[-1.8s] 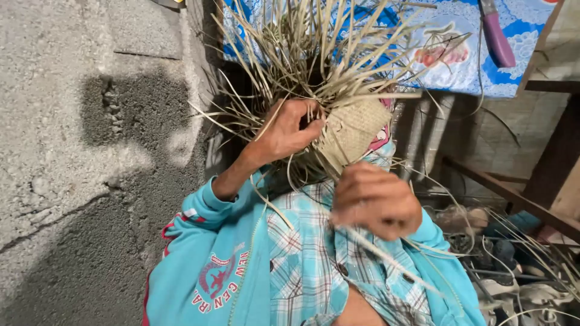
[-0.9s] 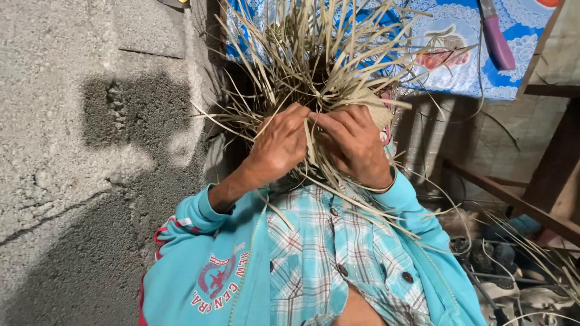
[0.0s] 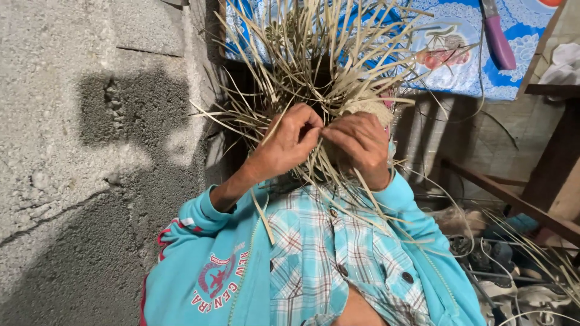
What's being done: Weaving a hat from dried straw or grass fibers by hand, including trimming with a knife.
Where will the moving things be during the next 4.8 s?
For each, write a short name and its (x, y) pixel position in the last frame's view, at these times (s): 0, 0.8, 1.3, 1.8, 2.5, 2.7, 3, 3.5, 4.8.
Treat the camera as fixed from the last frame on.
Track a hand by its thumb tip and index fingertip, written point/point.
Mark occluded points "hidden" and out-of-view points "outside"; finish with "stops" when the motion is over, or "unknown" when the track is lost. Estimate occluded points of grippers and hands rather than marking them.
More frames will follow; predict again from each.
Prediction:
left hand: (318, 131)/(320, 131) (322, 120)/(321, 124) (323, 120)/(321, 125) (329, 126)/(329, 125) (331, 119)/(329, 119) (332, 122)/(331, 120) (328, 123)/(330, 122) (331, 123)/(336, 126) (333, 125)/(334, 121)
right hand: (339, 167)/(322, 131) (331, 130)/(328, 121) (330, 138)/(328, 117) (344, 131)/(335, 118) (346, 133)/(344, 127) (340, 136)/(343, 119) (336, 130)/(335, 121) (337, 139)/(338, 128) (345, 124)/(345, 113)

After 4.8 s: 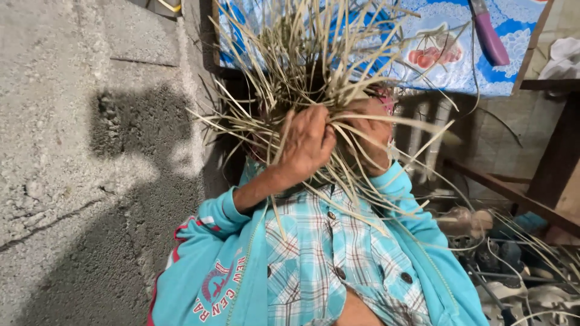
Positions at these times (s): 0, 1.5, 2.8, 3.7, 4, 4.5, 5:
partly woven straw hat: (335, 103) (380, 88) (354, 83) (343, 91) (345, 93) stops
left hand: (328, 125)/(328, 121) (350, 136)/(365, 111) (336, 101)/(337, 102) (280, 5)/outside (254, 16)/outside (341, 117)/(325, 130) (315, 110)/(315, 103)
right hand: (339, 124)/(338, 113) (452, 96)/(462, 82) (330, 129)/(343, 115) (314, 141)/(322, 134) (320, 142)/(329, 138) (311, 163)/(311, 154) (293, 170)/(291, 161)

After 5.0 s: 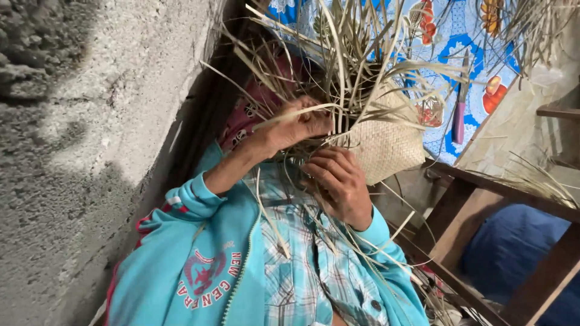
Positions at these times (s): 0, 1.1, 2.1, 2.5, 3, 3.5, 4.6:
partly woven straw hat: (372, 129) (366, 119) (367, 117) (370, 111) (371, 118) (374, 118) (380, 119)
left hand: (329, 125)/(322, 117) (322, 131)/(315, 132) (322, 131)/(323, 131) (319, 131)/(323, 128) (330, 135)/(332, 132) (337, 136)/(341, 140) (346, 142)/(345, 144)
right hand: (299, 177)/(301, 167) (347, 150)/(345, 143) (334, 141)/(331, 132) (336, 130)/(333, 112) (337, 144)/(335, 141) (339, 156)/(336, 144) (351, 148)/(349, 148)

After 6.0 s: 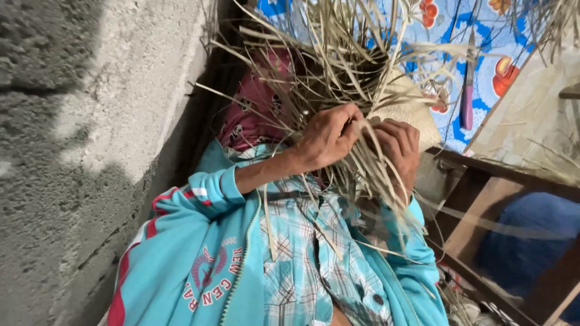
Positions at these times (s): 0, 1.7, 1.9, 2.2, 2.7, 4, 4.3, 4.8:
partly woven straw hat: (382, 109) (393, 118) (395, 122) (388, 115) (385, 115) (388, 109) (392, 116) (390, 122)
left hand: (353, 120)/(359, 123) (367, 124)/(362, 128) (374, 130)/(366, 132) (373, 126)/(363, 130) (377, 141)/(365, 135) (362, 128)/(364, 128) (370, 128)/(366, 129) (371, 131)/(350, 135)
right hand: (359, 140)/(364, 129) (472, 212)/(479, 216) (444, 176)/(434, 162) (402, 123)/(411, 114) (405, 123)/(408, 123) (375, 150)/(376, 144) (341, 197)/(340, 187) (324, 195)/(323, 188)

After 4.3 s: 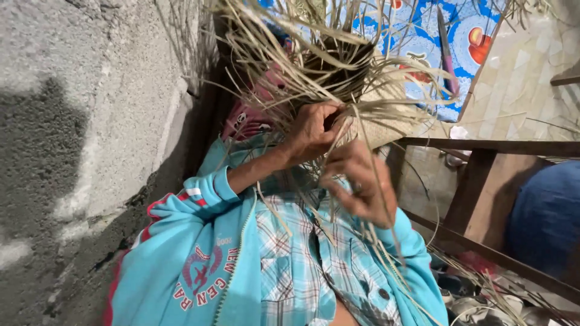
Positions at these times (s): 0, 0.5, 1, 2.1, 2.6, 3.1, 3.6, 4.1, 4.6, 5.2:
partly woven straw hat: (364, 101) (362, 106) (354, 98) (344, 106) (338, 111) (342, 115) (340, 118) (343, 117) (348, 113) (348, 111)
left hand: (348, 117)/(345, 119) (348, 118)/(329, 125) (334, 117)/(325, 95) (310, 143)/(302, 148) (296, 156)/(292, 161) (294, 156)/(293, 159) (295, 155)/(299, 153) (304, 151)/(304, 149) (308, 151)/(307, 151) (308, 137)/(312, 144)
right hand: (324, 182)/(323, 174) (307, 182)/(306, 176) (327, 177)/(318, 166) (326, 144)/(334, 114) (319, 160)/(327, 130) (323, 172)/(327, 143) (295, 160)/(287, 152) (307, 162)/(298, 160) (313, 159)/(309, 155) (313, 150)/(314, 145)

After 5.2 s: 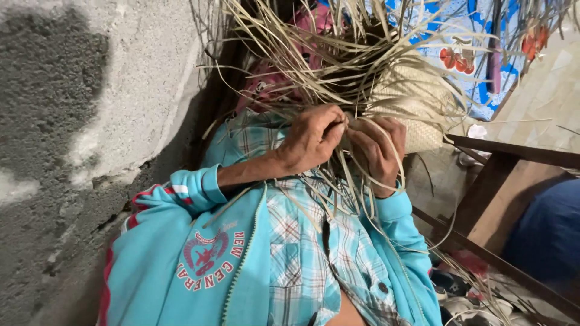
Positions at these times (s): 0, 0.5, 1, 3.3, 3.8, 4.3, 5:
left hand: (342, 121)/(344, 129) (346, 125)/(349, 125) (347, 128)/(354, 121) (371, 113)/(368, 113) (360, 110)/(357, 110) (360, 114)/(351, 125) (367, 112)/(372, 98)
right hand: (346, 136)/(349, 130) (355, 121)/(355, 116) (356, 116)/(356, 113) (435, 102)/(429, 94) (427, 126)/(424, 110) (413, 125)/(425, 119) (380, 115)/(381, 112)

